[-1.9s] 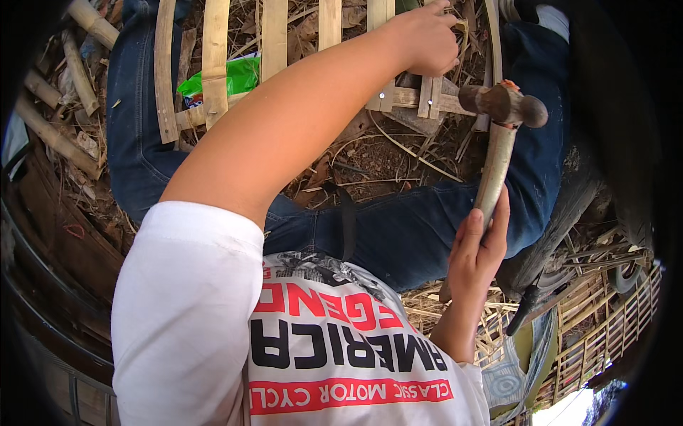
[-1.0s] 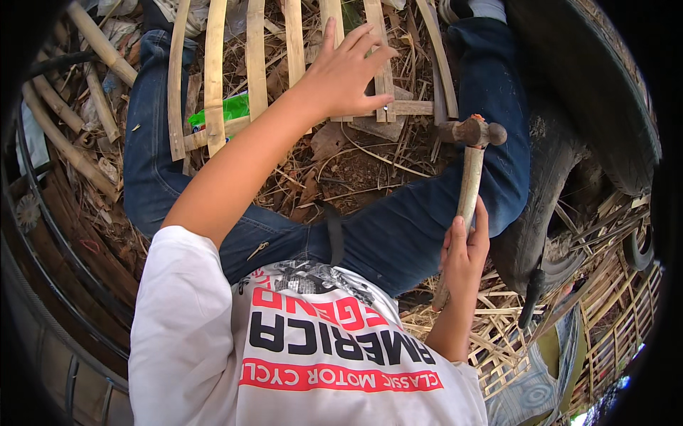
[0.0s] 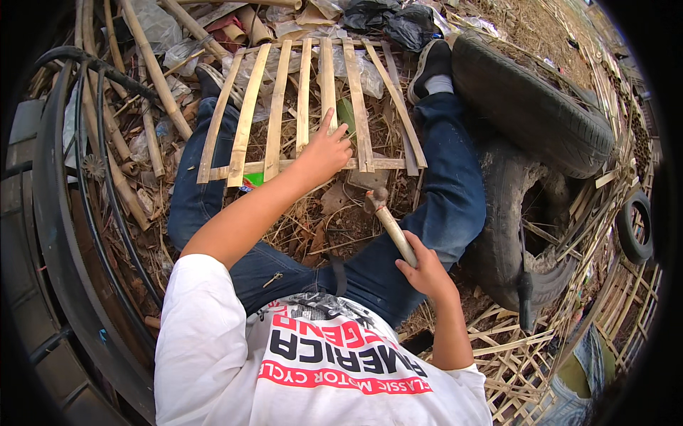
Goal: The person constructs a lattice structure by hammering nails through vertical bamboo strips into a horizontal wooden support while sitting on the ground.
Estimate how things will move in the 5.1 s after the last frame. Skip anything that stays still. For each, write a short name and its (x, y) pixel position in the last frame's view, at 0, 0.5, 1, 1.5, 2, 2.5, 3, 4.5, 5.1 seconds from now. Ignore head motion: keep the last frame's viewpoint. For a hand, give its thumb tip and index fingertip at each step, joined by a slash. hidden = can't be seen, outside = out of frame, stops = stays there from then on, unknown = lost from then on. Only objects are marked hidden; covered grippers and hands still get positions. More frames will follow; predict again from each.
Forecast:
ball-peen hammer with pale handle: (393, 229) (331, 244) (341, 231) stops
pale bamboo strip: (397, 99) (397, 99) (397, 99) (385, 105) (378, 107) (390, 105) (383, 108) (374, 106) (374, 105)
left hand: (334, 159)/(339, 153) (325, 168)/(363, 160) (321, 176)/(345, 158) (311, 196)/(312, 154) (328, 202)/(331, 162) (359, 192)/(391, 161) (361, 192)/(390, 152) (323, 183)/(345, 148) (327, 178)/(349, 147)
right hand: (399, 264)/(405, 233) (356, 258)/(337, 240) (348, 200)/(356, 200) (384, 183)/(394, 167) (376, 183)/(384, 176) (397, 189)/(406, 180) (388, 194)/(394, 178) (373, 185)/(382, 182) (376, 183)/(381, 174)

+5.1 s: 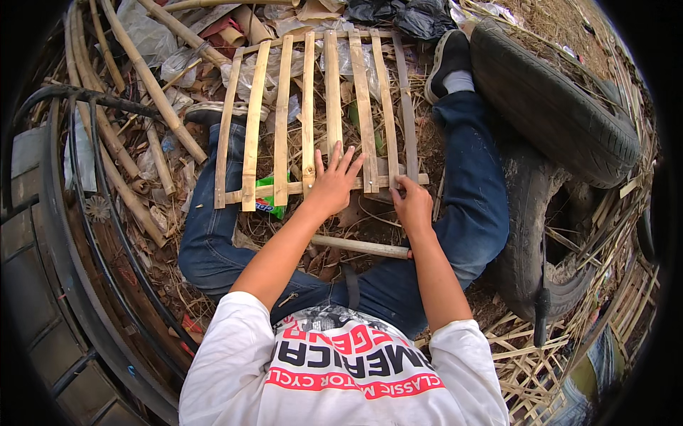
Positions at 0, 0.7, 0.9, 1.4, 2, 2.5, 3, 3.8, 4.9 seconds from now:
left hand: (342, 186)/(362, 154) (332, 189)/(353, 157) (332, 188)/(353, 157) (328, 190)/(350, 159) (342, 208)/(354, 157) (338, 215)/(326, 165) (357, 215)/(363, 172) (357, 195)/(394, 167) (366, 190)/(397, 171)
right hand: (393, 191)/(397, 181) (393, 191)/(392, 183) (393, 190)/(393, 183) (390, 193)/(390, 186) (390, 196)/(393, 182) (415, 183)/(418, 171) (398, 199)/(400, 183) (451, 208)/(452, 197) (379, 218)/(379, 219)

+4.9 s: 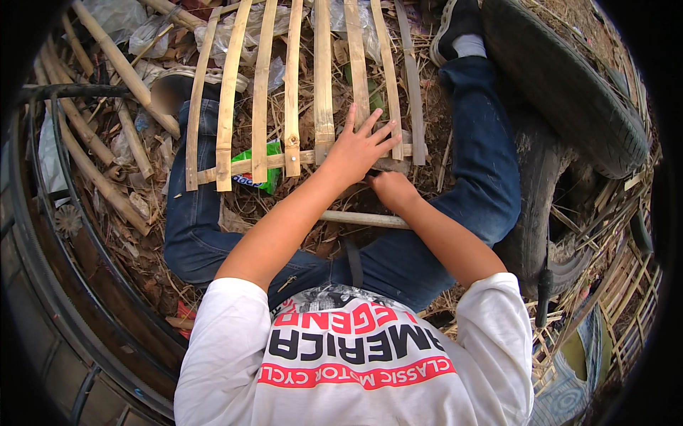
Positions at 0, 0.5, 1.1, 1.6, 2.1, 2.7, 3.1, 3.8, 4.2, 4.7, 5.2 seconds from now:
small metal nail: hidden hidden hidden hidden hidden (411, 141) (400, 141) (396, 137) (396, 140) (394, 143) (393, 148)
left hand: (364, 157)/(399, 136) (361, 157)/(399, 137) (361, 155)/(399, 136) (363, 156)/(401, 137) (361, 155)/(398, 135) (359, 169)/(398, 134) (357, 168)/(393, 133) (361, 169)/(391, 132) (378, 172)/(391, 124) (390, 153)/(390, 141) (392, 151)/(390, 147)
right hand: (378, 186)/(377, 187) (380, 200)/(381, 193) (396, 202)/(396, 196) (375, 201)/(383, 192) (383, 185)/(386, 182) (411, 143)/(415, 137) (402, 143)/(404, 143) (396, 142)/(399, 142) (397, 142)/(399, 143) (398, 146)/(401, 143) (400, 154)/(401, 145)

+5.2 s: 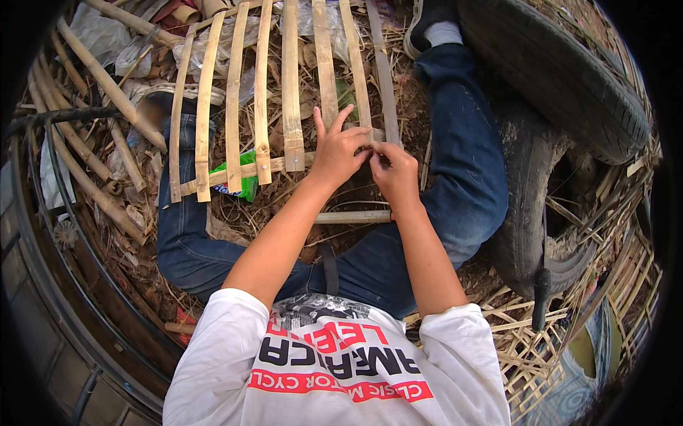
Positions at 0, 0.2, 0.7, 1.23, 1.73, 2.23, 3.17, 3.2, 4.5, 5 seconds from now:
ball-peen hammer with pale handle: (341, 217) (341, 217) (341, 217) (341, 217) (335, 218) (366, 248) (419, 187) (417, 186) (412, 190) (411, 190)
grey bamboo strip: (384, 70) (384, 70) (386, 77) (389, 74) (389, 94) stops
right hand: (375, 154)/(375, 145) (415, 147)/(418, 135) (383, 165)/(400, 148) (389, 163)/(406, 143) (348, 221)/(349, 218) (383, 259)/(386, 255) (418, 231)/(431, 206) (417, 230)/(432, 201) (412, 235)/(424, 206) (413, 234)/(423, 206)

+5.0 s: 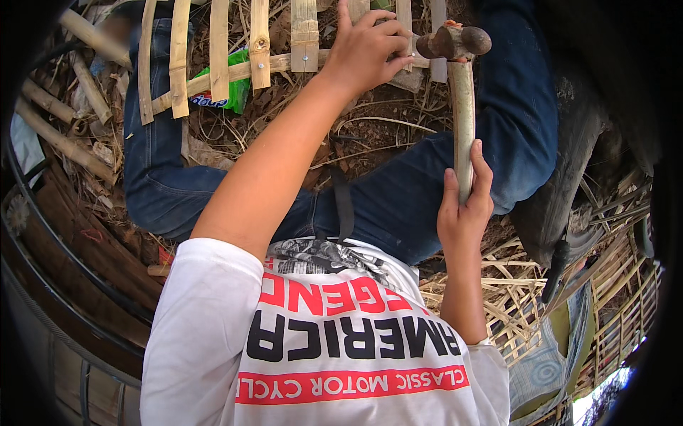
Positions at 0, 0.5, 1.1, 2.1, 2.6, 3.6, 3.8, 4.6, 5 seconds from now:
ball-peen hammer with pale handle: (463, 117) (464, 112) (459, 121) (462, 119) (458, 115) (456, 114) (471, 109) (494, 113) (480, 119)
right hand: (451, 170)/(470, 139) (455, 167)/(475, 138) (452, 174)/(473, 144) (448, 164)/(457, 156) (450, 166)/(468, 139) (453, 163)/(471, 131) (457, 165)/(479, 136) (468, 169)/(483, 151) (460, 140)/(464, 142)

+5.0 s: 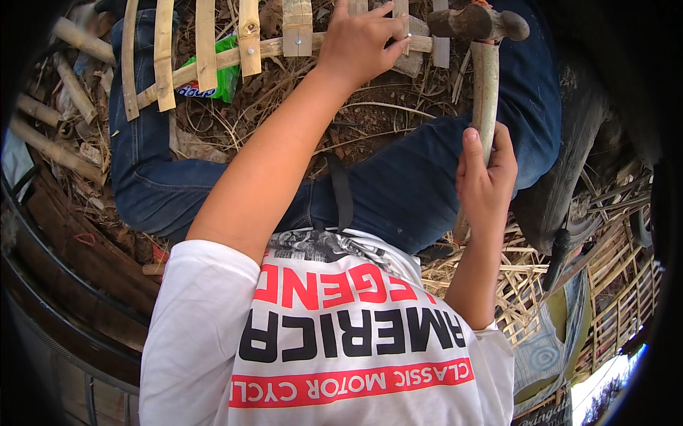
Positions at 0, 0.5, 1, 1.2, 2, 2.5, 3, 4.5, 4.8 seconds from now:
ball-peen hammer with pale handle: (485, 104) (460, 86) (471, 96) (484, 98) (497, 88) (472, 88) (472, 95) (484, 98) (508, 102)
right hand: (463, 126)/(466, 128) (454, 112)/(465, 101) (458, 122)/(471, 109) (462, 125)/(474, 112) (481, 111)/(487, 104) (465, 115)/(472, 109) (465, 121)/(471, 114) (473, 127)/(478, 118) (473, 131)/(480, 118)

